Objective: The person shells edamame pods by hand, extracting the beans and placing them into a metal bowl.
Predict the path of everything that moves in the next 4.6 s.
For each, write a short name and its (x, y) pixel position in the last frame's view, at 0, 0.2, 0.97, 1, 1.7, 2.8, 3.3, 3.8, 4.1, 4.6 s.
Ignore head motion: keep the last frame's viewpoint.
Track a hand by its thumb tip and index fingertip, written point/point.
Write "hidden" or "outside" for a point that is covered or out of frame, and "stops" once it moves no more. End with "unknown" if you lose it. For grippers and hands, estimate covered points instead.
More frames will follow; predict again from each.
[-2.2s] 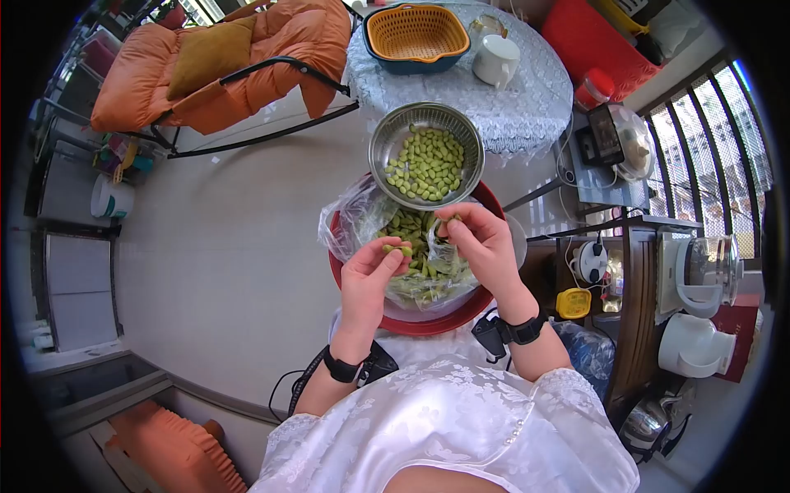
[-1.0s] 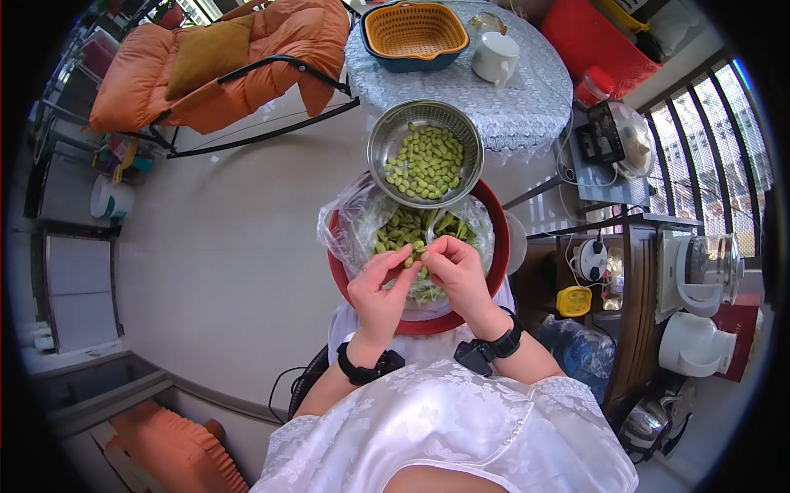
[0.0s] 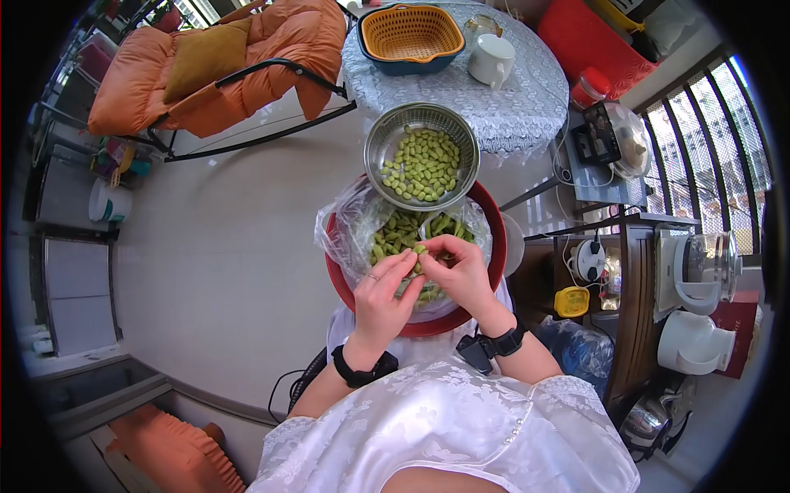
green edamame pod: (418, 255) (422, 256) (420, 256) (420, 256) (422, 258) (409, 255) (405, 258) (372, 245) (400, 256) (400, 260)
left hand: (418, 275)/(413, 256) (422, 279)/(418, 259) (420, 278)/(415, 258) (419, 277)/(413, 257) (415, 274)/(412, 256) (405, 261)/(408, 248) (406, 264)/(411, 248) (365, 243)/(372, 232) (395, 256)/(397, 241) (407, 265)/(407, 254)

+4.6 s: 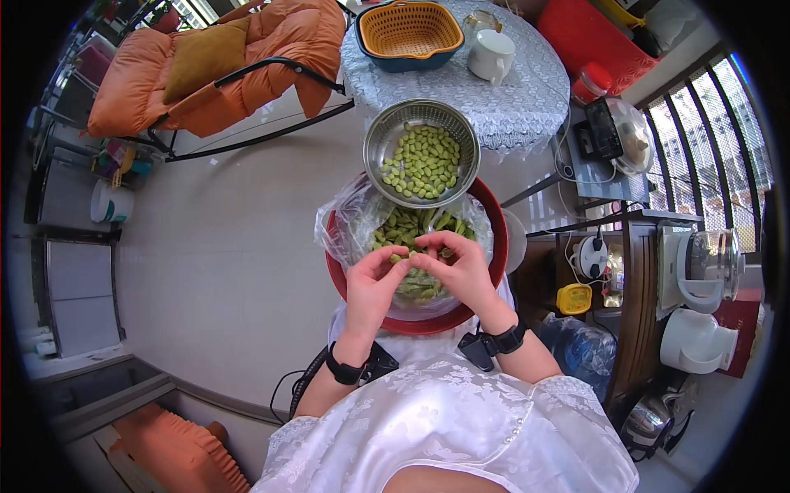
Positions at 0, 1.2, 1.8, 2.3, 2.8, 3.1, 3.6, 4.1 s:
green edamame pod: (400, 258) (401, 256) (400, 251) (417, 256) (419, 263) (410, 256) (410, 260) (405, 263)
left hand: (408, 263)/(407, 251) (402, 257)/(397, 246) (399, 257)/(396, 242) (411, 272)/(410, 253) (415, 273)/(413, 259) (401, 260)/(400, 248) (392, 255)/(404, 256) (392, 255)/(405, 262)
right hand: (420, 255)/(421, 245) (427, 241)/(428, 229) (443, 221)/(425, 218) (423, 258)/(426, 263) (422, 256)/(428, 265) (416, 258)/(417, 264) (418, 265)/(420, 268) (457, 263)/(453, 272)

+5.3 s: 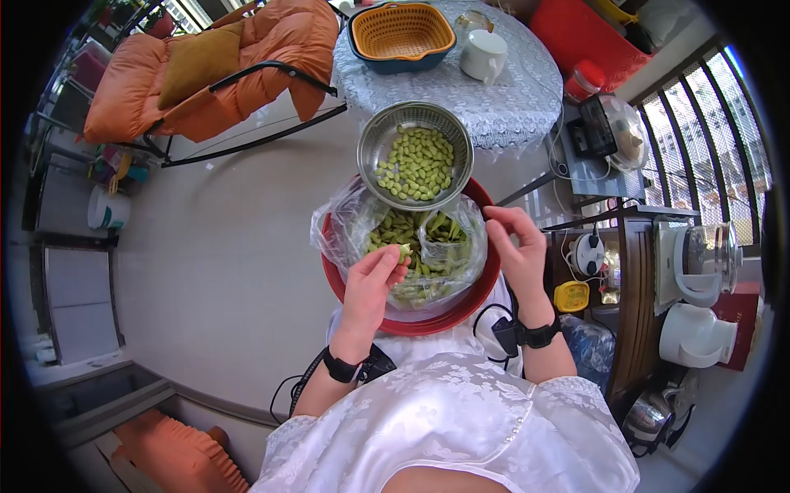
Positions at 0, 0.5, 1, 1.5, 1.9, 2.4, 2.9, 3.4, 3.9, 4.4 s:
green edamame pod: (404, 253) (404, 250) (388, 244) (386, 244) (397, 245) (404, 254) (408, 259) (409, 258) (402, 255) (402, 255)
left hand: (391, 251)/(404, 248) (395, 256)/(402, 246) (384, 253)/(383, 241) (374, 251)/(381, 240) (391, 258)/(394, 244) (401, 265)/(397, 253) (404, 271)/(399, 264) (405, 266)/(400, 258) stops
right hand: (487, 226)/(488, 212) (413, 259)/(412, 244) (419, 229)/(426, 218) (412, 235)/(413, 220) (406, 257)/(406, 247) (415, 261)/(414, 256) (415, 266)/(416, 267) (414, 266)/(420, 263) (406, 269)/(412, 260) (407, 265)/(413, 260)

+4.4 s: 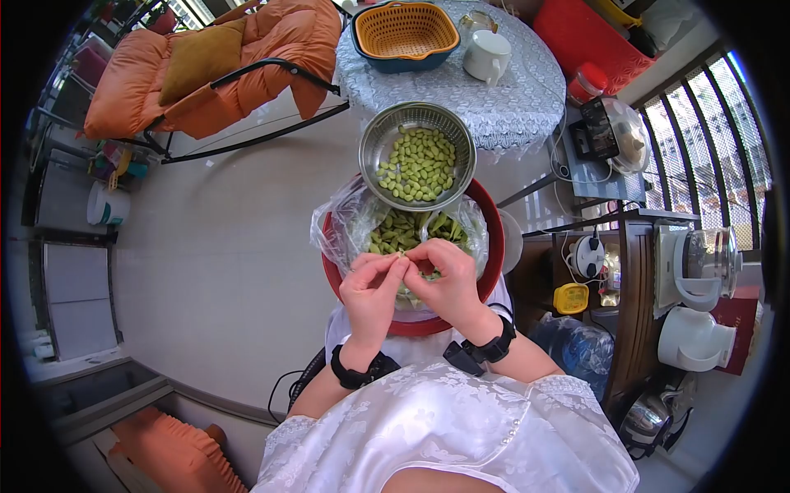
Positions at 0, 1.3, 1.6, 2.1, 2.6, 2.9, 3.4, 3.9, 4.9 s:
left hand: (403, 263)/(402, 257) (396, 253)/(400, 251) (395, 251)/(403, 250) (384, 251)/(394, 249) (385, 250)/(398, 250) (387, 251)/(398, 248) (398, 257)/(406, 257) (395, 255)/(403, 254) (406, 262)/(408, 258)
right hand: (408, 266)/(414, 260) (416, 260)/(417, 251) (420, 249)/(424, 244) (418, 259)/(415, 243) (412, 266)/(413, 245) (413, 264)/(421, 255) (416, 262)/(417, 252) (417, 263)/(420, 246) (418, 261)/(416, 241)

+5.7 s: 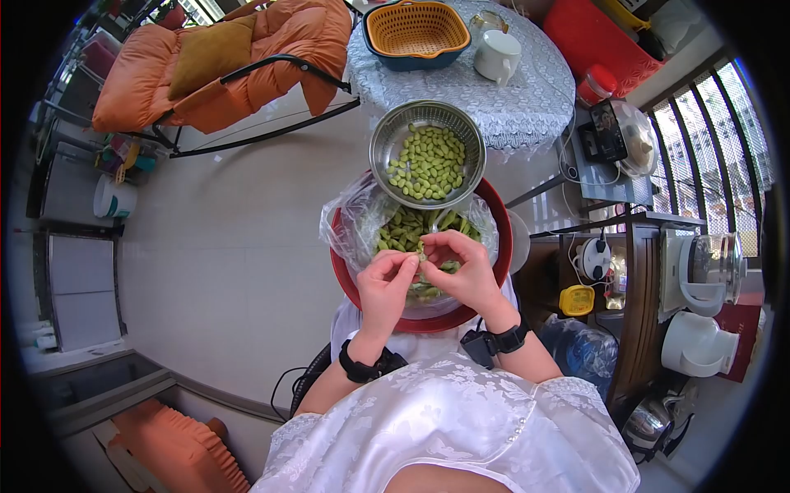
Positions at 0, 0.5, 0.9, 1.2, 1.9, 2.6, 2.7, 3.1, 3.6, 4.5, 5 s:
green edamame pod: (420, 253) (418, 251) (416, 248) (411, 248) (408, 250) (412, 254) (417, 254) (498, 228) hidden hidden hidden
green edamame pod: hidden hidden hidden hidden hidden hidden hidden hidden hidden (419, 254) (417, 273)
left hand: (412, 260)/(417, 258) (412, 259)/(416, 257) (400, 251)/(407, 247) (393, 250)/(401, 246) (389, 250)/(398, 246) (394, 254)/(400, 251) (404, 258)/(405, 253) (406, 254)/(406, 251) (425, 278)/(419, 269) (415, 268)/(409, 251) (412, 287)/(410, 269)
right hand: (427, 262)/(425, 241) (423, 261)/(423, 248) (435, 250)/(424, 237) (442, 249)/(425, 235) (438, 249)/(422, 232) (429, 258)/(426, 228) (427, 264)/(421, 239) (502, 240)/(506, 227) (538, 237)/(542, 229) (450, 268)/(447, 261) (426, 277)/(423, 274)

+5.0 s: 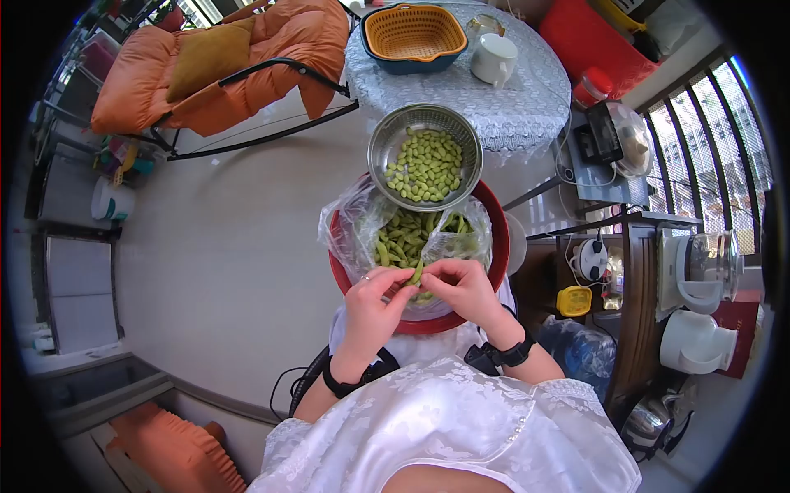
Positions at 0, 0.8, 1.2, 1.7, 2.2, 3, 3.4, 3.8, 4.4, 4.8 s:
green edamame pod: (416, 274) (421, 255) (420, 251) (420, 248) (417, 244) (413, 243) (410, 242) (413, 236) (411, 240) (412, 243)
left hand: (411, 288)/(409, 270) (410, 269)/(411, 257) (408, 263)/(409, 251) (407, 261)/(409, 249) (404, 255)/(406, 247) (401, 254)/(401, 244) (398, 253)/(401, 246) (406, 253)/(406, 243) (405, 258)/(401, 250) (410, 260)/(407, 258)
right hand: (425, 278)/(421, 275) (423, 264)/(422, 265) (421, 258)/(423, 260) (419, 258)/(422, 260) (414, 254)/(417, 255) (410, 252)/(413, 254) (409, 251)/(417, 254) (420, 239)/(418, 240) (415, 251)/(413, 247) (417, 253)/(417, 253)

